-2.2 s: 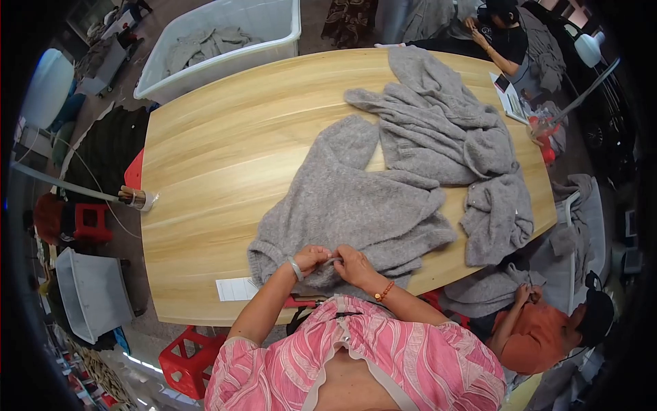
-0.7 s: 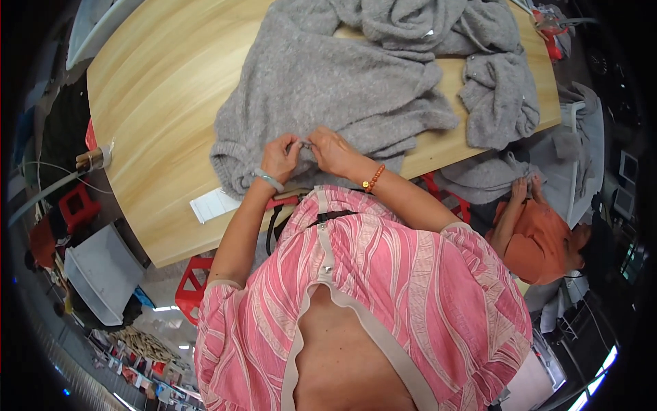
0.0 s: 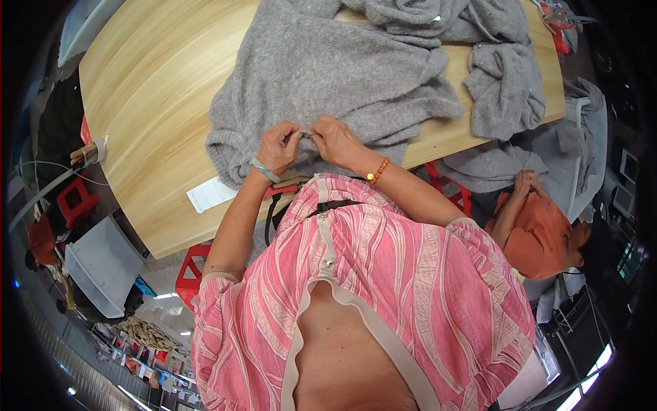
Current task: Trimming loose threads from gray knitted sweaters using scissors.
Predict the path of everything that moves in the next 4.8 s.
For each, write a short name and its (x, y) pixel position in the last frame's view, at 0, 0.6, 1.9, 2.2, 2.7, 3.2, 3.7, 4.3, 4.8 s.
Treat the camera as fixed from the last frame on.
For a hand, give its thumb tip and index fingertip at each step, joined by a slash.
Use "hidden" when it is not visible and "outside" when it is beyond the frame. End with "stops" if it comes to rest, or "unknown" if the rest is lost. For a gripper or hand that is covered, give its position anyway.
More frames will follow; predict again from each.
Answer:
gray knitted sweater: (323, 82) (325, 84) (323, 82) (328, 93) (314, 105) hidden hidden hidden hidden
gray knitted sweater: (426, 15) (426, 15) (426, 15) (426, 15) (426, 15) (426, 15) outside (315, 35) (299, 62)
left hand: (297, 132)/(299, 130) (297, 133)/(297, 130) (298, 138)/(287, 116) (281, 158)/(280, 126) (307, 160)/(308, 126) unknown
right hand: (314, 136)/(312, 131) (312, 139)/(311, 134) (302, 117)/(310, 126) (313, 115)/(294, 71) (292, 150)/(269, 118) (410, 25)/(418, 11) (400, 11)/(403, 3) (311, 160)/(303, 144) (313, 201)/(304, 185)

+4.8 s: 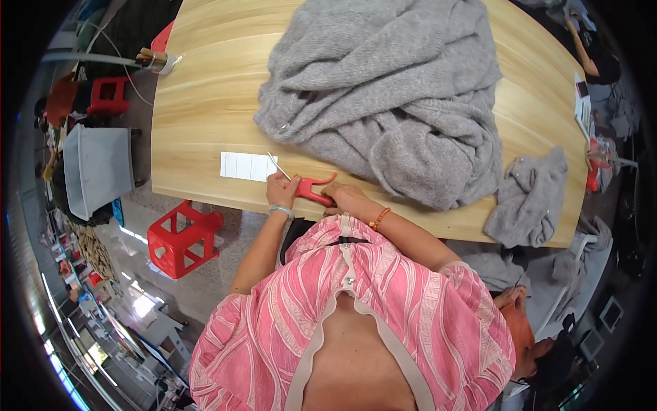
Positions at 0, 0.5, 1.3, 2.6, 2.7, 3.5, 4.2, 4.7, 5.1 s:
gray knitted sweater: (380, 92) (374, 81) (376, 86) (398, 102) (406, 94) (409, 102) (418, 94) (415, 91) (416, 88)
red air blow gun with metal nozzle: (311, 190) (372, 110) (534, 127) (525, 167) (520, 180) (476, 197) (471, 175) (490, 138) (489, 117)
left hand: (297, 177)/(284, 177) (287, 127)/(274, 116) (348, 162)/(353, 149) (394, 186)/(411, 168) (410, 165)/(416, 142) (447, 103)/(443, 101) (444, 79)/(439, 59) (456, 50)/(450, 50) (451, 55)/(449, 58)
right hand: (329, 211)/(328, 194) (368, 135)/(374, 119) (527, 141)/(531, 136) (515, 170)/(515, 178) (509, 185)/(511, 194) (470, 207)/(482, 198) (468, 191)/(476, 180) (486, 155)/(493, 147) (486, 134)/(491, 132)

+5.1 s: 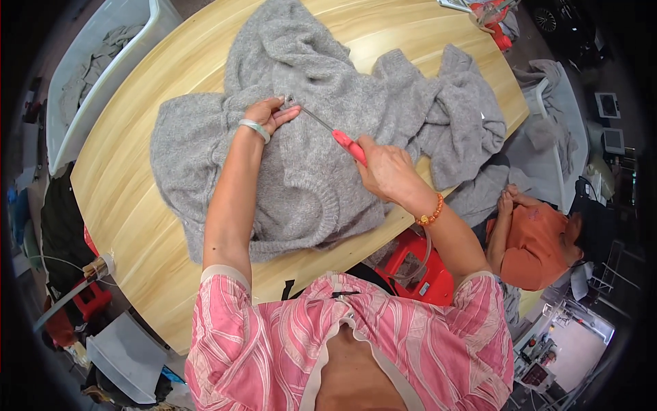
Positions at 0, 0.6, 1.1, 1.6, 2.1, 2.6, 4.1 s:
gray knitted sweater: (282, 154) (283, 165) (264, 192) (258, 194) (247, 194) (234, 190) (246, 194)
red air blow gun with metal nozzle: (349, 146) (342, 176) (352, 244) (272, 258) (269, 258) (224, 241) (276, 243)
left hand: (282, 96)/(284, 99) (281, 108)/(281, 109) (245, 222)/(230, 213) (248, 241)/(231, 229) (244, 247)/(232, 233) (219, 231)/(201, 219) (245, 252)/(237, 239)
right hand: (362, 160)/(367, 151) (356, 186)/(362, 177) (359, 249)/(352, 234) (284, 263)/(280, 253) (280, 264)/(273, 253) (234, 246)/(231, 237) (283, 253)/(286, 240)

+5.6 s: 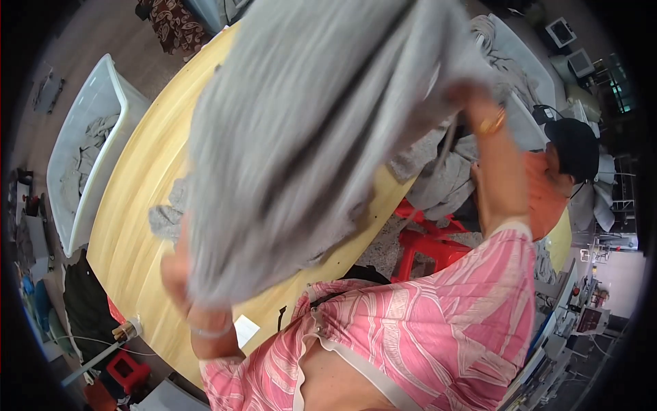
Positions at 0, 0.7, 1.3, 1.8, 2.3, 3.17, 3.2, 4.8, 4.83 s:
gray knitted sweater: (298, 175) (255, 203) (189, 276) stops
gray knitted sweater: (349, 82) (282, 76) (235, 137) (226, 158) (204, 267) (233, 269) (239, 260) (261, 201) (261, 199)
red air blow gun with metal nozzle: hidden (364, 57) (311, 133) (340, 135) (272, 201) (345, 86) (351, 81) (351, 258) (351, 255)
left hand: (196, 280)/(176, 258) (281, 245)/(272, 217) (239, 216)/(213, 197) (181, 193)/(191, 175) (227, 332)/(223, 319) (232, 325)/(214, 322) (239, 321)/(220, 314) (289, 213)/(275, 199) (288, 213)/(277, 200)
right hand: (419, 73)/(414, 63) (370, 69)/(372, 69) (312, 146)/(319, 142) (333, 147)/(344, 157) (270, 223)/(279, 216) (322, 115)/(319, 85) (329, 118)/(332, 95) (360, 265)/(359, 254) (361, 264)/(360, 253)

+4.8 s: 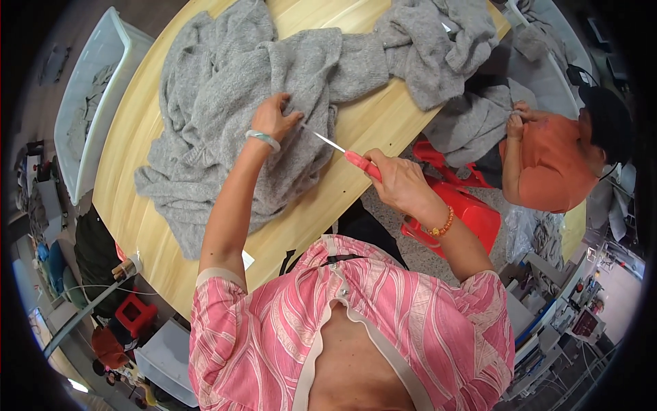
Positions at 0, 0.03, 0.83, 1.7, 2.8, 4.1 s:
gray knitted sweater: (267, 98) (267, 96) (274, 81) (185, 102) (180, 69) (231, 125)
red air blow gun with metal nozzle: (361, 163) (362, 160) (384, 130) (385, 122) (307, 106) (357, 162)
left hand: (296, 112)/(283, 98) (296, 113)/(285, 100) (305, 93)/(304, 92) (98, 165)/(104, 145) (173, 92)/(175, 83) (185, 171)/(187, 163)
right hand: (371, 173)/(371, 160) (372, 172)/(372, 158) (394, 139)/(394, 126) (380, 136)/(383, 123) (316, 112)/(314, 103) (369, 171)/(356, 154)

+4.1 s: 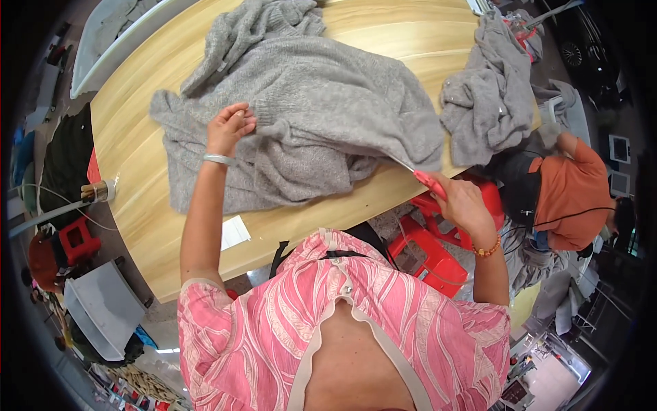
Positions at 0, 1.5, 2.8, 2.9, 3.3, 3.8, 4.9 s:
gray knitted sweater: (318, 92) (334, 94) (331, 88) (330, 87) (329, 87) (325, 91) (326, 92)
red air blow gun with metal nozzle: (429, 183) (426, 136) (389, 111) (392, 107) (389, 99) (380, 93) (384, 102)
left hand: (240, 111)/(244, 104) (322, 89)/(301, 77) (323, 75)/(317, 72) (321, 74)/(317, 71) (314, 40)/(319, 44) (315, 51)/(311, 52) (305, 53)/(306, 58)
right hand: (437, 194)/(430, 176) (424, 146)/(426, 133) (399, 125)/(400, 112) (399, 121)/(400, 108) (395, 110)/(395, 97) (389, 105)/(391, 96) (382, 111)/(391, 112)

